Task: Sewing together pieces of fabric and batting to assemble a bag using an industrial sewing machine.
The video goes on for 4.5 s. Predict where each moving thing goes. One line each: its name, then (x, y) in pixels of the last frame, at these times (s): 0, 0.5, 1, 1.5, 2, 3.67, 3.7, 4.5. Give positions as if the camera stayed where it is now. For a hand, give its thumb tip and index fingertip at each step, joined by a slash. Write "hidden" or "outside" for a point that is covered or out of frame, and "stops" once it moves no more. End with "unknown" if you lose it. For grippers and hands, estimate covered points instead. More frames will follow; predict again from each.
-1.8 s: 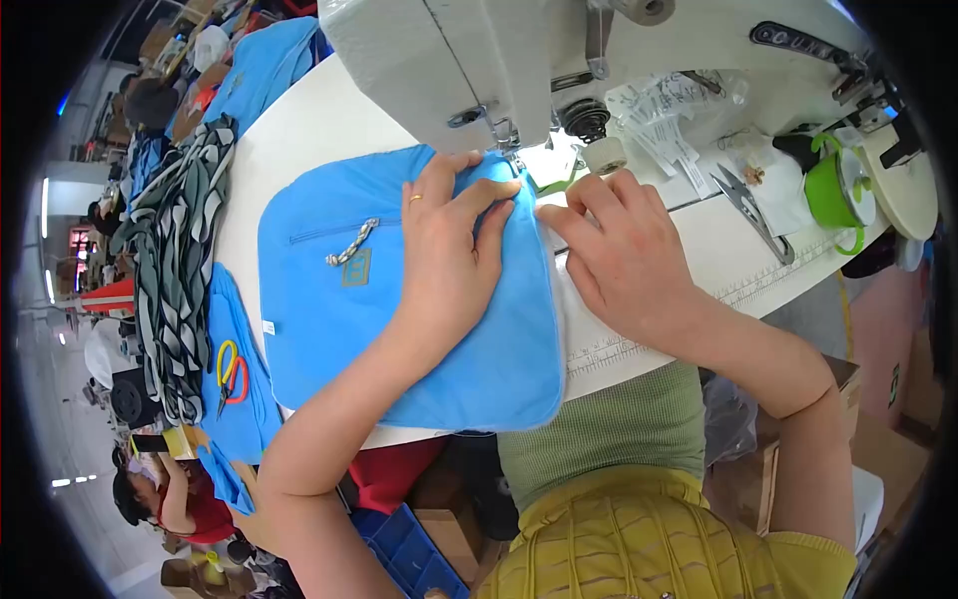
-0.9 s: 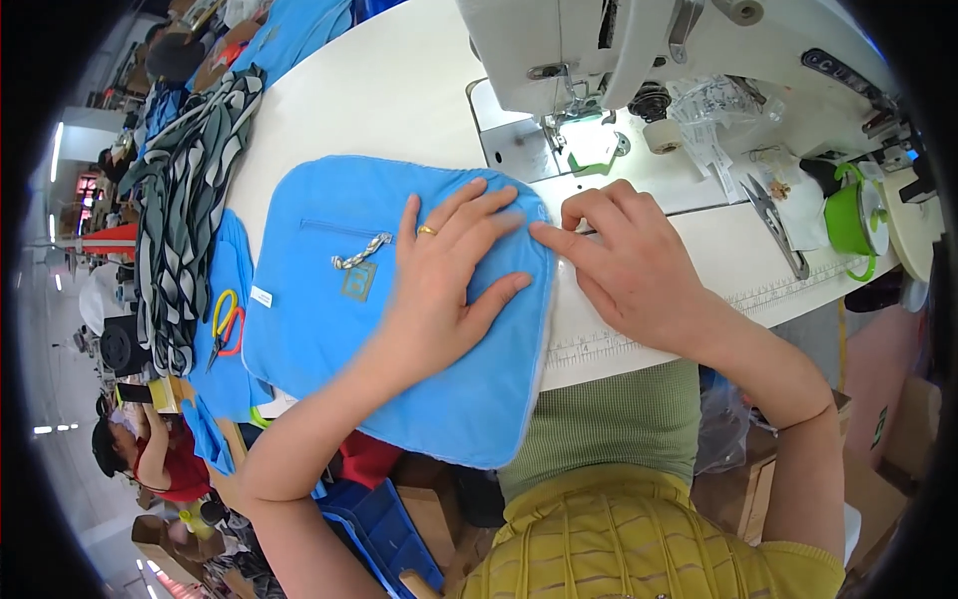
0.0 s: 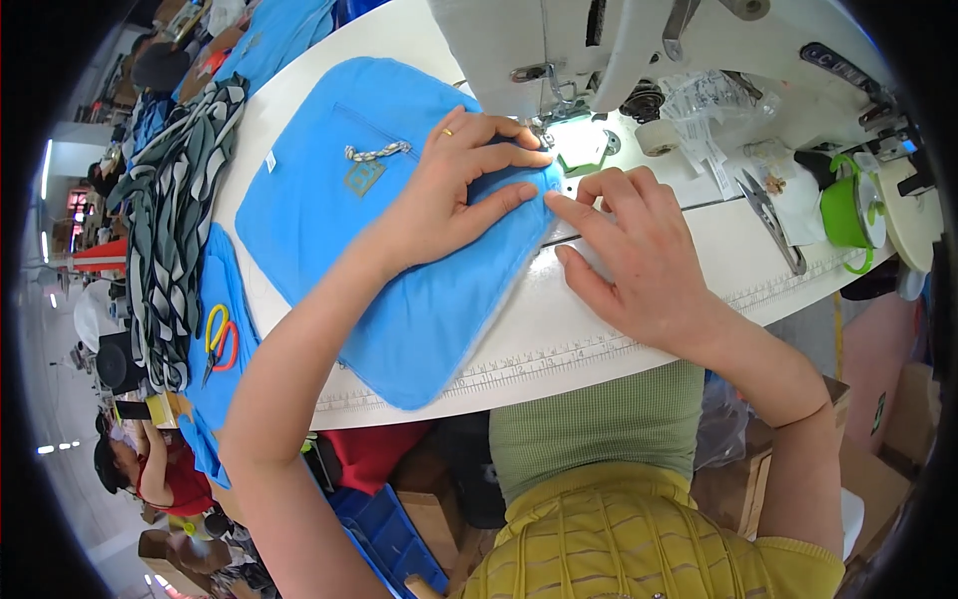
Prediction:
stitched blue padded bag panel with zipper: (382, 225) (380, 194) (381, 203) (393, 246) (398, 260) (391, 311) (397, 308) (329, 144)
left hand: (525, 196)/(547, 163) (511, 186)/(538, 160) (516, 190)/(538, 170) (529, 184)/(537, 166) (530, 185)/(529, 162) (292, 178)/(282, 174) (288, 179)/(280, 180) (484, 198)/(427, 123)
right hand: (578, 254)/(558, 201) (570, 257)/(554, 201) (568, 250)/(557, 192) (568, 248)/(558, 193) (569, 245)/(565, 193) (575, 267)/(540, 235) (577, 267)/(540, 234) (600, 245)/(564, 208)

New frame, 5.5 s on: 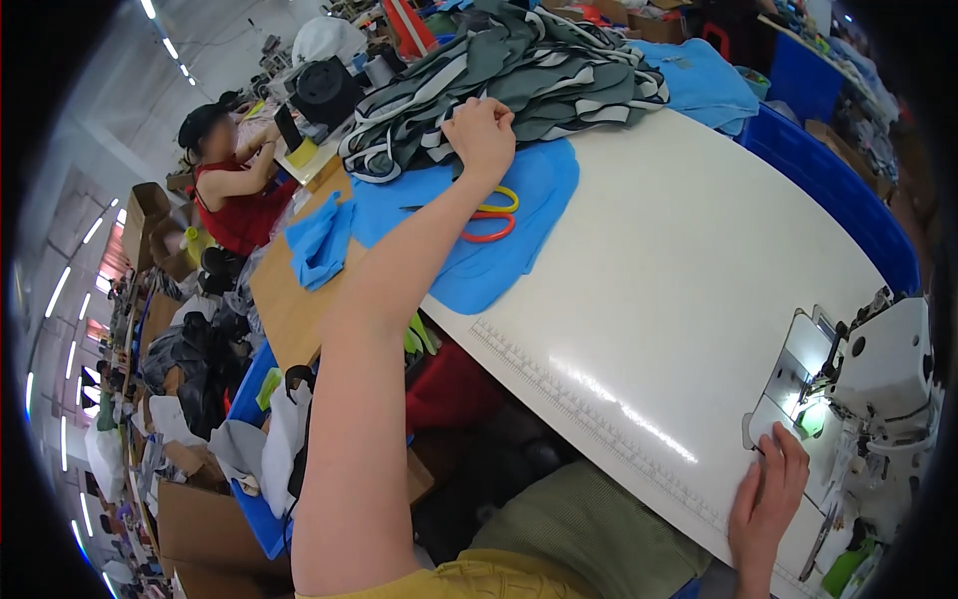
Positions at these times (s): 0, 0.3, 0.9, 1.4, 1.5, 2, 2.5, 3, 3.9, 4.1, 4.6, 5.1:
dark green fabric panel with striped handle: (516, 87) (520, 83) (576, 150) (575, 224) (579, 217) (685, 336) (639, 326) (633, 364) (602, 365) stops
white batting sheet: hidden hidden hidden hidden hidden hidden hidden hidden (269, 452) (269, 452) (225, 401) (525, 288)
left hand: (508, 120)/(504, 119) (499, 110)/(496, 105) (545, 220)/(554, 221) (622, 231)/(603, 195) (643, 252)/(611, 199) (707, 458)/(742, 406) (650, 311)/(614, 305) (633, 402)/(682, 357) (493, 290)/(485, 258) (263, 333)/(259, 333) (202, 394)/(205, 394) (655, 326)/(647, 298)
right hand: (759, 477)/(766, 445) (762, 480)/(768, 447) (760, 474)/(768, 444) (760, 470)/(767, 439) (762, 471)/(769, 441) (768, 463)/(774, 435) (740, 469)/(752, 438) (675, 454)/(706, 395) (666, 431)/(686, 366) (669, 427)/(684, 364) (667, 425)/(675, 367) (774, 357)/(740, 325)

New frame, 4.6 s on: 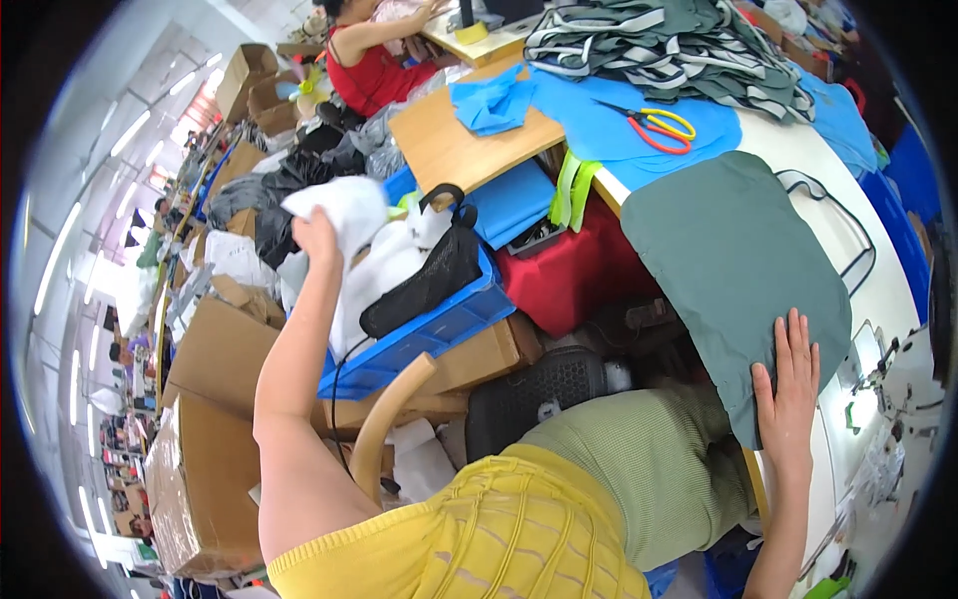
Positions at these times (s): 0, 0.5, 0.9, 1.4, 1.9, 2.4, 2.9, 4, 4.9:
white batting sheet: (344, 213) (735, 180) (763, 316) (756, 331) (783, 323) (730, 324) (742, 298) (727, 300) (748, 307)
left hand: (315, 204)/(316, 206) (802, 252)/(798, 232) (760, 412)/(774, 411) (748, 233)/(756, 197) (735, 173)/(740, 165) (616, 169)/(610, 158) (722, 133)/(718, 136) (717, 152)/(683, 144) (813, 329)/(844, 312)
right hand: (762, 366)/(782, 320) (855, 338)/(833, 312) (814, 339)/(824, 322) (801, 361)/(825, 349) (781, 379)/(796, 381) (698, 463)/(717, 443) (836, 354)/(834, 348) (822, 375)/(827, 360) (824, 379)/(829, 362)

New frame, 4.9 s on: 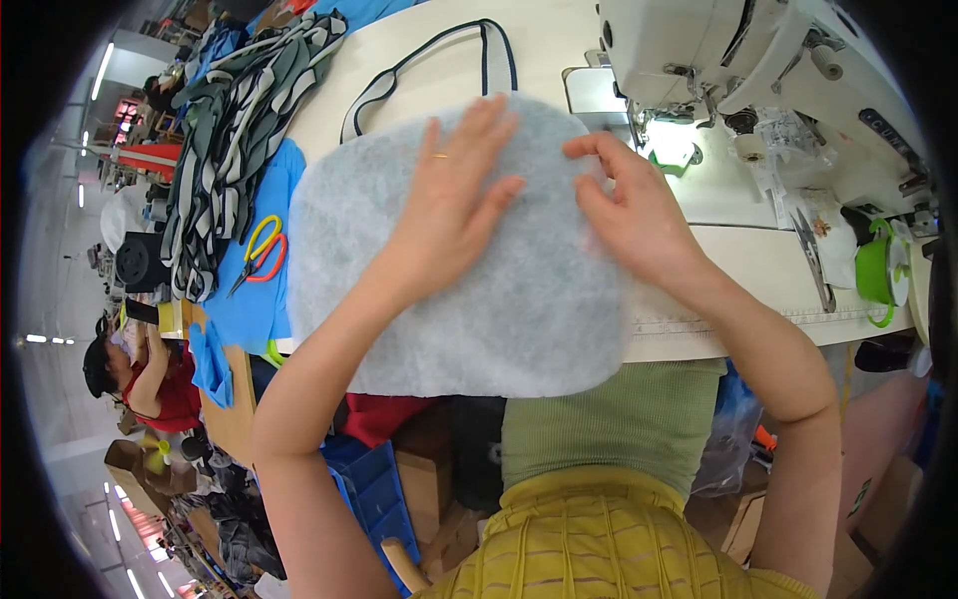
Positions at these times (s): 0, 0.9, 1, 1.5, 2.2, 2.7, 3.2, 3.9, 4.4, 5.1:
blue lining fabric with zipper pocket: (210, 364) (210, 364) (210, 364) (210, 364) (165, 376) (406, 244) (405, 244) (255, 273) (330, 362) (450, 258)
left hand: (512, 183)/(515, 120) (539, 177)/(528, 119) (519, 180)/(502, 119) (427, 228)/(394, 181) (163, 373)/(164, 383) (444, 356)/(448, 258) (461, 316)/(443, 268) (169, 247)/(191, 226) (295, 369)/(280, 329) (320, 185)/(312, 219)
right hand: (587, 186)/(575, 161) (536, 320)/(528, 228) (539, 319)/(530, 228) (564, 306)/(545, 222) (573, 294)/(553, 215) (551, 301)/(548, 224) (547, 311)/(550, 232) (547, 308)/(542, 210) (455, 275)/(429, 280) (574, 185)/(573, 166)

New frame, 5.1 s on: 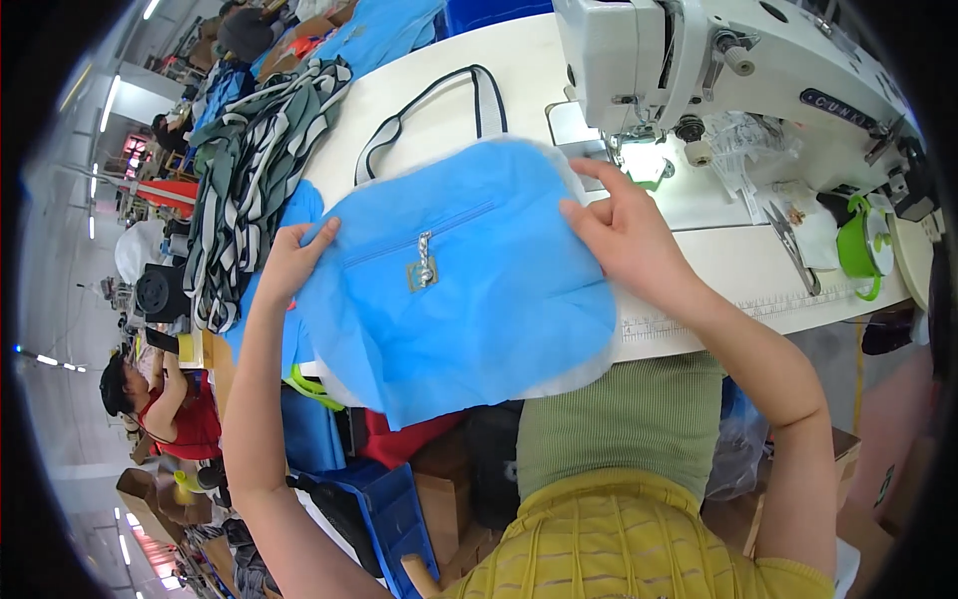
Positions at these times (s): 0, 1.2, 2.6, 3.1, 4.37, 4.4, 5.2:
dark green fabric panel with striped handle: (431, 87) (431, 87) (428, 89) (427, 87) (464, 88) (471, 91) (486, 94)
white batting sheet: (576, 377) (576, 377) (577, 214) (577, 216) (608, 254) (609, 236) (620, 348)
blue lining fabric with zipper pocket: (461, 277) (491, 247) (489, 250) (489, 251) (509, 263) (515, 266) (512, 291)
left hand: (339, 220)/(332, 251) (501, 160)/(487, 149) (517, 156)/(501, 159) (512, 156)/(498, 154) (534, 177)/(534, 164) (546, 185)/(548, 173) (573, 200)/(574, 196)
right hand: (565, 208)/(564, 192) (550, 296)/(544, 275) (575, 304)/(574, 256) (576, 306)/(575, 256) (592, 267)/(610, 231) (604, 240)/(631, 204) (606, 220)/(608, 193)

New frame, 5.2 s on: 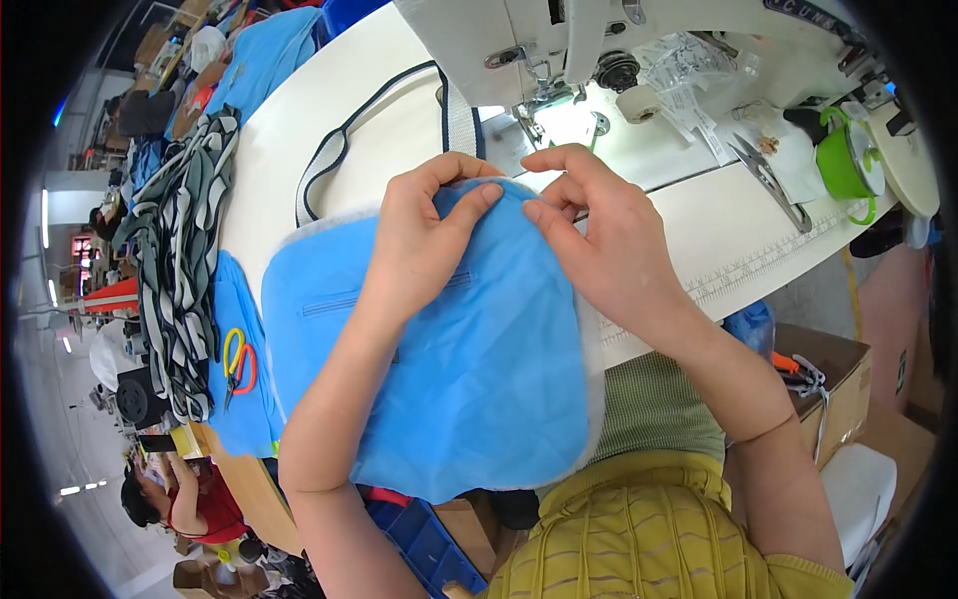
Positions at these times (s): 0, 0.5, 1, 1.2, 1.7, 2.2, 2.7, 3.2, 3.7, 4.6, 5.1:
dark green fabric panel with striped handle: (371, 99) (374, 98) (353, 99) (351, 98) (350, 101) (354, 105) (361, 103) (351, 109) (349, 100) (351, 90) (349, 91)
white batting sheet: (591, 352) (591, 354) (625, 348) (625, 327) (619, 323) (614, 323) (615, 334) (618, 333) (622, 325) (630, 319) (601, 264)
blue lining fabric with zipper pocket: (437, 344) (438, 343) (456, 319) (459, 313) (459, 312) (456, 316) (456, 322) (458, 325) (459, 308) (458, 291) (441, 273)
left hand: (494, 194)/(495, 187) (497, 196)/(491, 188) (500, 155)/(493, 144) (498, 151)/(491, 140) (486, 144)/(483, 138) (483, 154)/(484, 149) (503, 158)/(501, 158) (509, 163)/(499, 155) (498, 157)/(505, 142) (502, 126)/(495, 105) (556, 307)/(548, 258)
right hand: (538, 208)/(533, 174) (535, 207)/(531, 169) (562, 221)/(555, 182) (579, 201)/(561, 163) (562, 208)/(562, 185) (557, 210)/(559, 187) (557, 246)/(569, 213) (575, 245)/(537, 194) (575, 228)/(542, 180) (573, 211)/(545, 162) (599, 274)/(592, 212)

